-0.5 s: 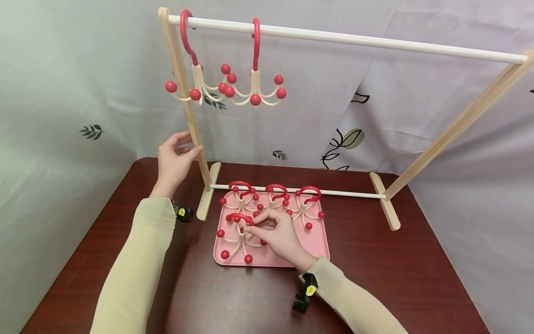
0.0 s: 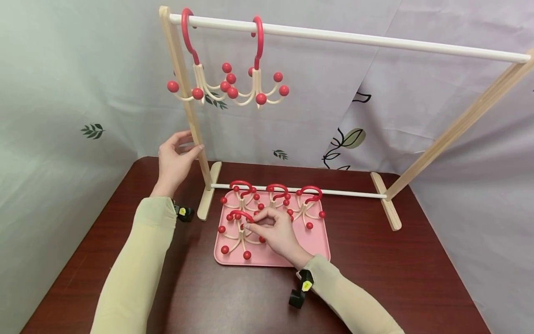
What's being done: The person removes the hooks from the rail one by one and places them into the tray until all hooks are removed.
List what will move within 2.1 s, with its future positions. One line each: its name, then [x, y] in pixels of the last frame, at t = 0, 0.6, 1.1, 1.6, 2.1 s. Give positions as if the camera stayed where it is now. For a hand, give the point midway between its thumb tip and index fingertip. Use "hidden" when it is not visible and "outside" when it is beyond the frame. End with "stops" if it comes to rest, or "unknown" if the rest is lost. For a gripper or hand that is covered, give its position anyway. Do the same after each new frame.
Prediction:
right hand: [244, 226] [241, 227] [264, 179] [284, 104] [262, 55]

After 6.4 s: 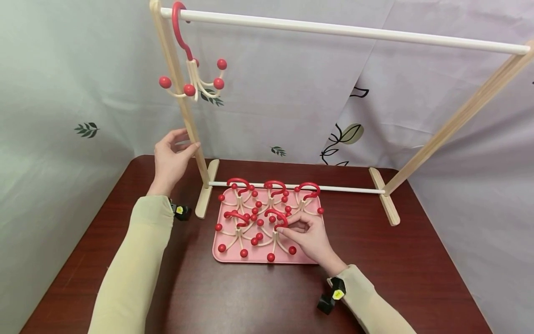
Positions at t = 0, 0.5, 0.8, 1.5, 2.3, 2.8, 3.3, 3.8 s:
right hand: [278, 229] [278, 228] [277, 230] [277, 231] [287, 191] [276, 151] [243, 105] [199, 63]

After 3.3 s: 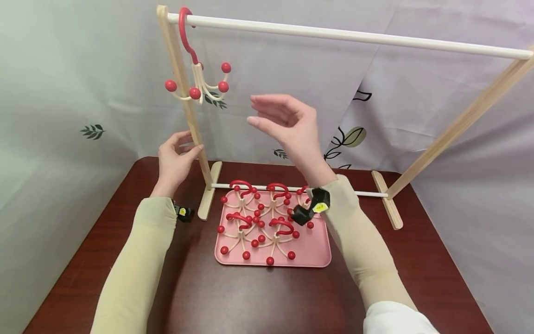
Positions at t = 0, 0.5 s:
right hand: [248, 108] [205, 67]

